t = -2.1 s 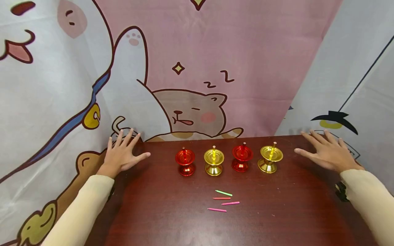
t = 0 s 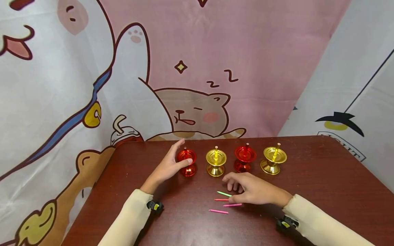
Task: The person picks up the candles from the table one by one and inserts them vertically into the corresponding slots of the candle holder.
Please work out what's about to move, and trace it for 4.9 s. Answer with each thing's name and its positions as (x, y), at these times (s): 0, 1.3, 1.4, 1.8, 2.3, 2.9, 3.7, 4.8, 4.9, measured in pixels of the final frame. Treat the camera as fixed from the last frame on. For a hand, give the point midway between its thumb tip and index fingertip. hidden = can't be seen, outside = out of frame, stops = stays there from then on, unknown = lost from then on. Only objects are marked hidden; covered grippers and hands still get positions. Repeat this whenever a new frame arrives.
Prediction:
green candle: (224, 194) (224, 193) (225, 194) (222, 189) (214, 184) (207, 173) (196, 153) (187, 141) (187, 141)
left hand: (192, 149) (195, 156) (195, 156) (195, 156) (195, 156) (195, 156) (193, 158) (192, 162) (193, 163)
right hand: (231, 192) (234, 195) (233, 195) (232, 193) (224, 189) (215, 179) (199, 159) (190, 147) (190, 147)

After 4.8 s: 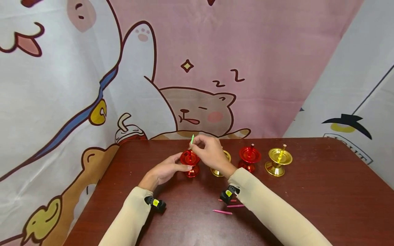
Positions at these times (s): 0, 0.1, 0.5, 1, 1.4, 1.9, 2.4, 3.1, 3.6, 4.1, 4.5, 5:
left hand: (197, 162) (197, 162) (197, 163) (197, 162) (197, 162) (197, 162) (197, 162) (197, 162) (196, 162) (195, 162) (190, 154) (194, 149)
right hand: (195, 146) (195, 146) (194, 147) (194, 147) (194, 148) (194, 148) (193, 148) (191, 148) (195, 151) (220, 169) (239, 188) (237, 197)

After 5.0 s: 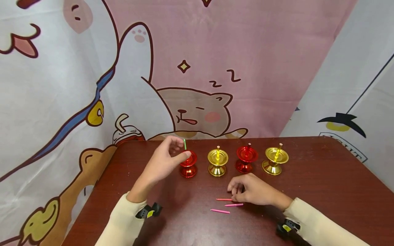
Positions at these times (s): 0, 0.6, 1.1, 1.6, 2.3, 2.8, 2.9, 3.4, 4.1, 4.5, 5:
orange-red candle: (225, 200) (225, 200) (225, 199) (224, 199) (224, 194) (232, 182) (232, 177) (230, 160) (224, 139) (222, 140) (220, 140)
left hand: (191, 149) (218, 159) (220, 157) (221, 157) (221, 158) (222, 158) (222, 158) (223, 157) (223, 160) stops
right hand: (234, 196) (233, 199) (233, 200) (233, 200) (234, 195) (241, 188) (241, 183) (234, 166) (225, 145) stops

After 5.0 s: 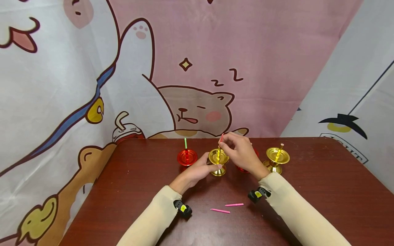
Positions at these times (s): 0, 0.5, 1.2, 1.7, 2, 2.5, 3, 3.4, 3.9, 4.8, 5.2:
pink candle: (235, 204) (235, 204) (235, 204) (235, 204) (235, 204) (235, 204) (235, 204) (235, 204) (234, 205) (236, 205) (245, 206)
left hand: (225, 161) (225, 161) (224, 161) (224, 161) (224, 161) (226, 161) (223, 161) (224, 162) (223, 166) (243, 178) (247, 173)
right hand: (224, 144) (224, 145) (224, 145) (224, 146) (224, 146) (225, 147) (235, 164) (239, 196) (240, 204) (245, 207) (254, 209)

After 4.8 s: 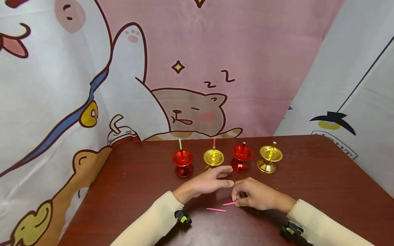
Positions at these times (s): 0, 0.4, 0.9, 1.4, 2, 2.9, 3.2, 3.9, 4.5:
pink candle: (231, 204) (240, 204) (249, 207) (254, 166) (251, 136) (248, 138) stops
left hand: (237, 177) (241, 171) (243, 167) (245, 164) (247, 160) (244, 157) (244, 157) (246, 160) (246, 165)
right hand: (239, 205) (249, 206) (259, 209) (261, 172) (255, 143) (252, 142) (252, 142) (256, 150) (234, 205)

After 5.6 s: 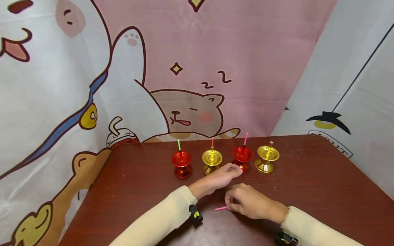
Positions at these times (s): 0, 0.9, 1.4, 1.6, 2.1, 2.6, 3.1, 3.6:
pink candle: (222, 208) (263, 206) (277, 174) (280, 162) (281, 139) (275, 134) stops
left hand: (247, 172) (264, 168) (270, 162) (271, 161) stops
right hand: (232, 208) (276, 209) (284, 180) (287, 167) (286, 145) (278, 139) stops

